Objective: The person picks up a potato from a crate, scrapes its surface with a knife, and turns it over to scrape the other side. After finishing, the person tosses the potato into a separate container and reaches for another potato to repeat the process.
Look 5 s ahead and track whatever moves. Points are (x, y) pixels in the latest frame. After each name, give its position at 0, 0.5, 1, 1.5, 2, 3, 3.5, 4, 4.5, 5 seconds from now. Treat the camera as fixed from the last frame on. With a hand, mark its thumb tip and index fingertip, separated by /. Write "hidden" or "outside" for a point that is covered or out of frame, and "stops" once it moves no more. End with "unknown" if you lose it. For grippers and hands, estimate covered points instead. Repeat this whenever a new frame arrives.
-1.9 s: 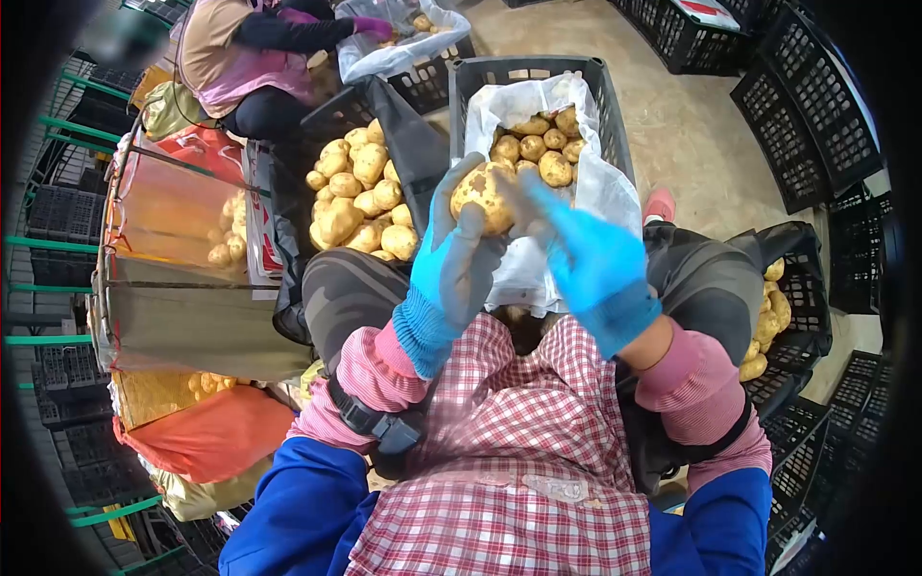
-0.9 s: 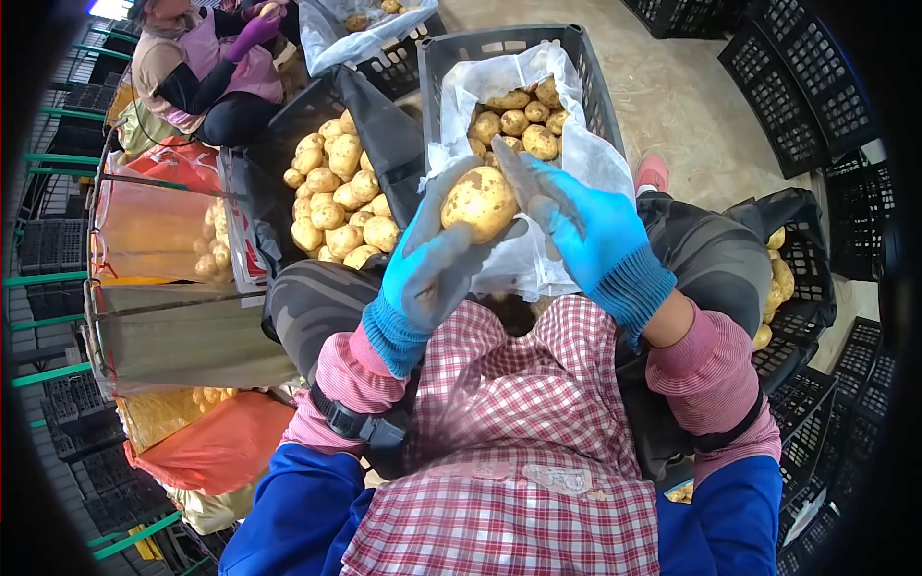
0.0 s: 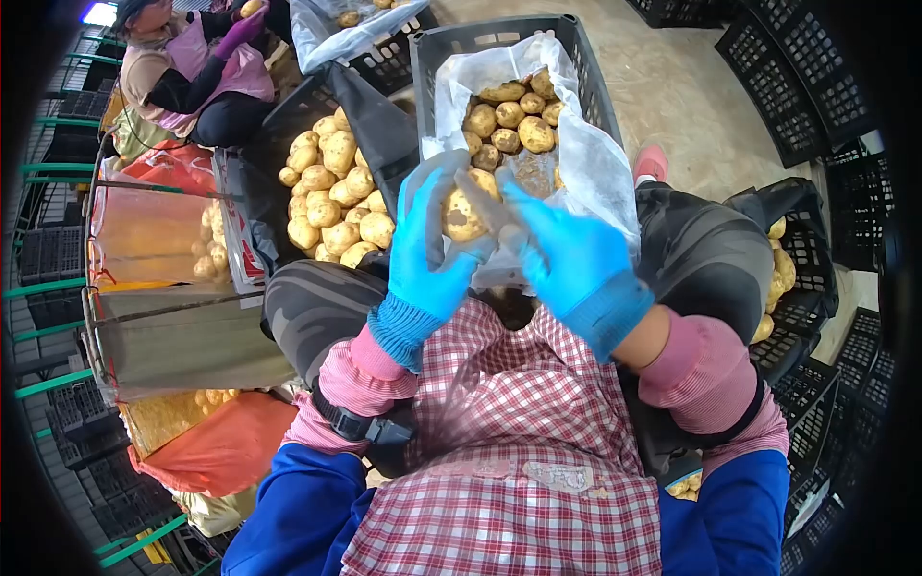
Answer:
knife with wooden handle: (501, 222) (514, 195) (516, 194) (519, 194) (509, 214) (499, 232) (512, 215) (502, 225) (498, 230) (500, 204)
round yellow potato: (470, 206) (462, 205) (466, 208) (466, 209) (461, 207) (461, 226) (458, 222) (447, 215) (456, 210) (453, 204)
left hand: (495, 242)/(455, 162) (482, 242)/(452, 161) (491, 250)/(454, 168) (492, 251)/(452, 165) (468, 238)/(454, 166) (408, 189)/(465, 183) (413, 190)/(451, 193) (421, 191)/(433, 184) (416, 191)/(442, 187) (404, 187)/(459, 183)
right hand: (519, 233)/(511, 183) (538, 219)/(521, 170) (526, 221)/(517, 177) (539, 226)/(524, 177) (539, 231)/(520, 178) (523, 245)/(500, 199) (524, 231)/(515, 184) (516, 239)/(499, 187) (520, 243)/(496, 188) (515, 231)/(501, 172)

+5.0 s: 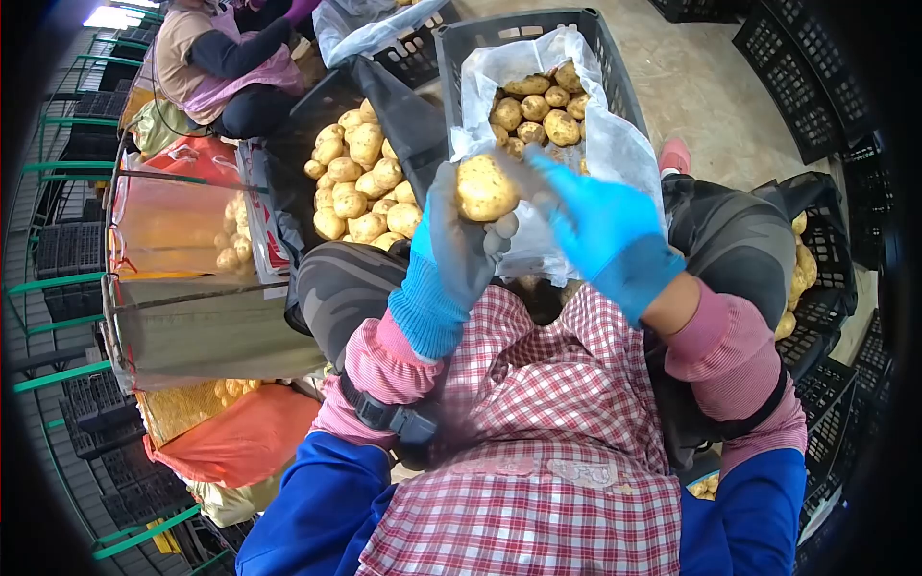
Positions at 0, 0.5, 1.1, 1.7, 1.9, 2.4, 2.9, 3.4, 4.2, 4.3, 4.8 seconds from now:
knife with wooden handle: (533, 187) (539, 174) (529, 167) (690, 97) (718, 64) (622, 116) (524, 188) (495, 197) (512, 188) (506, 200) (581, 244)
round yellow potato: (486, 187) (489, 189) (269, 175) hidden hidden hidden hidden hidden hidden hidden hidden
oval yellow potato: hidden hidden hidden (497, 125) (506, 120) (566, 96) (460, 183) (456, 168) (460, 175) (455, 177) (501, 173)
left hand: (437, 170)/(491, 168) (435, 166)/(502, 170) (219, 191)/(243, 160) (560, 176)/(550, 163) (505, 152)/(508, 136) (537, 75)/(549, 67) (418, 167)/(456, 138) (425, 158)/(455, 143) (425, 156)/(469, 152) (420, 154)/(468, 151) (521, 220)/(474, 110)
right hand: (548, 214)/(533, 156) (550, 198)/(538, 156) (535, 188)/(512, 144) (692, 49)/(660, 64) (716, 42)/(681, 77) (627, 141)/(620, 103) (536, 220)/(525, 145) (517, 214)/(499, 154) (537, 217)/(499, 152) (539, 218)/(498, 156) (554, 154)/(521, 152)

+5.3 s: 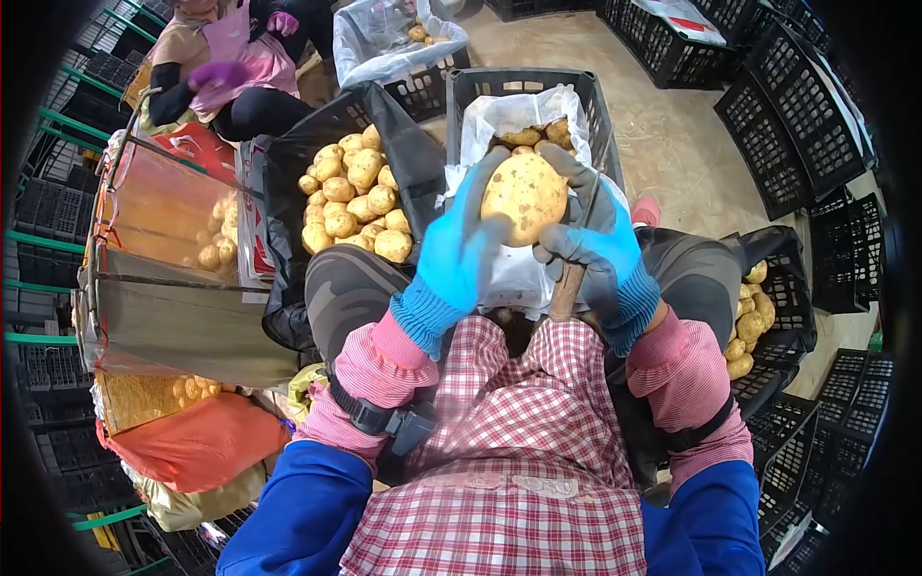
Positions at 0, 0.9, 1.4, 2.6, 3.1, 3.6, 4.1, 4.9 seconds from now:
knife with wooden handle: (578, 252) (505, 235) (584, 202) (585, 228) (675, 237) (764, 327) (736, 322) (741, 403)
oval yellow potato: (523, 199) (485, 201) (479, 206) (507, 201) (621, 205) (789, 268) (769, 281) hidden
left hand: (524, 237)/(487, 154) (492, 231)/(472, 160) (432, 190)/(475, 167) (499, 237)/(475, 160) (554, 220)/(526, 166) (531, 224)/(516, 213) (506, 217)/(493, 184) (528, 174)/(593, 192)
right hand: (548, 238)/(541, 166) (540, 236)/(521, 174) (530, 222)/(526, 165) (571, 210)/(533, 149) (616, 249)/(628, 143) (790, 284)/(794, 271) (770, 297)/(755, 273) (781, 354)/(779, 323)

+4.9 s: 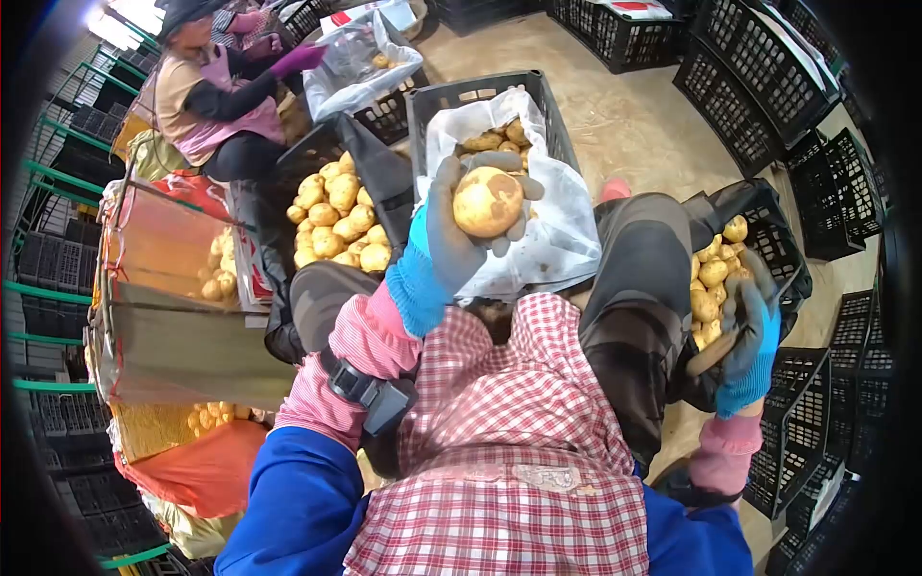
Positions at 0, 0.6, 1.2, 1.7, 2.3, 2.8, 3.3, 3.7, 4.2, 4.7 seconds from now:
knife with wooden handle: (720, 346) (476, 204) (482, 238) (485, 203) (477, 227) (526, 192) (486, 246) (514, 255) (603, 160) (598, 120)
dirt-patched yellow potato: (487, 202) (432, 217) (451, 209) (444, 208) (440, 211) (448, 205) (414, 212) (81, 345) hidden hidden
speckled yellow potato: hidden (463, 167) (463, 167) (463, 167) (463, 167) (463, 167) (463, 167) (463, 167) (463, 167) (492, 164)
left hand: (446, 160)/(511, 165) (424, 196)/(426, 185) (467, 220)/(438, 174) (404, 185)/(444, 179) (429, 205)/(437, 182) (483, 238)/(432, 167) (442, 236)/(406, 178) (69, 351)/(73, 333) (502, 198)/(495, 179) (476, 149)/(488, 148)
right hand: (751, 286)/(744, 258) (472, 216)/(461, 180) (496, 233)/(486, 198) (495, 210)/(483, 169) (482, 223)/(472, 182) (491, 190)/(477, 180) (448, 196)/(438, 208) (470, 188)/(462, 181) (606, 96)/(581, 109) (605, 97)/(591, 111)

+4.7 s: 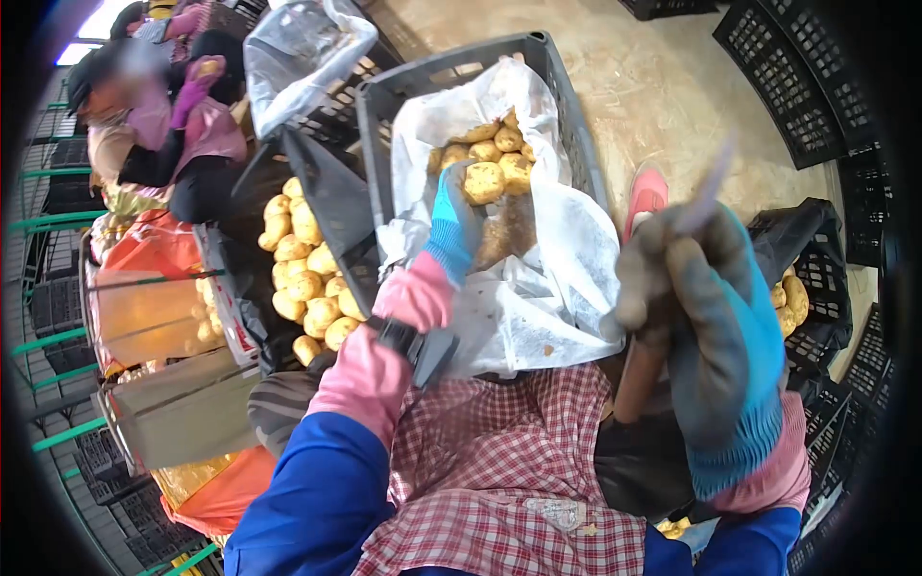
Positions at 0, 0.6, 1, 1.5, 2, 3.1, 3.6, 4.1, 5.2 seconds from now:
knife with wooden handle: (666, 281) (488, 490) (515, 447) hidden hidden (674, 303) (494, 463) (458, 450) (465, 446)
speckled yellow potato: (483, 183) (405, 428) (453, 355) (433, 360) (61, 348) hidden hidden hidden hidden
large yellow potato: hidden hidden hidden hidden hidden (473, 213) (384, 424) (351, 389) (349, 396)
left hand: (457, 166)/(474, 159) (300, 403)/(324, 339) (361, 318)/(417, 283) (456, 401)/(409, 298) (38, 360)/(40, 346) (478, 250)/(473, 160) (361, 521)/(293, 373) (293, 415)/(304, 309) (261, 370)/(288, 320)
right hand: (698, 232)/(654, 230) (429, 474)/(417, 348) (458, 431)/(462, 296) (456, 411)/(470, 294) (535, 283)/(527, 224) (722, 201)/(634, 202) (491, 378)/(430, 403) (397, 435)/(400, 313) (398, 448)/(372, 362)

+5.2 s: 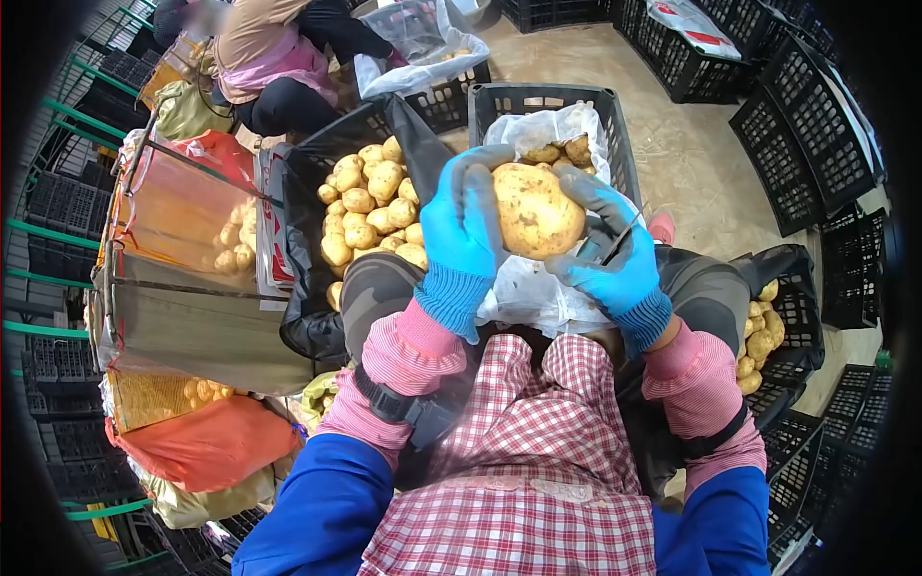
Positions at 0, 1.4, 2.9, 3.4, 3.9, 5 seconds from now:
knife with wooden handle: (617, 248) (627, 232) (631, 247) (600, 300) (616, 255) (635, 251)
left hand: (482, 167)/(496, 156) (565, 226)/(497, 135) (544, 204)/(547, 169) (492, 194)/(514, 135) (564, 237)/(528, 161) (550, 264)/(513, 148)
right hand: (551, 271)/(567, 184) (565, 235)/(589, 158) (599, 197)/(587, 185) (603, 218)/(557, 195) (576, 247)/(583, 166) (593, 226)/(591, 167)

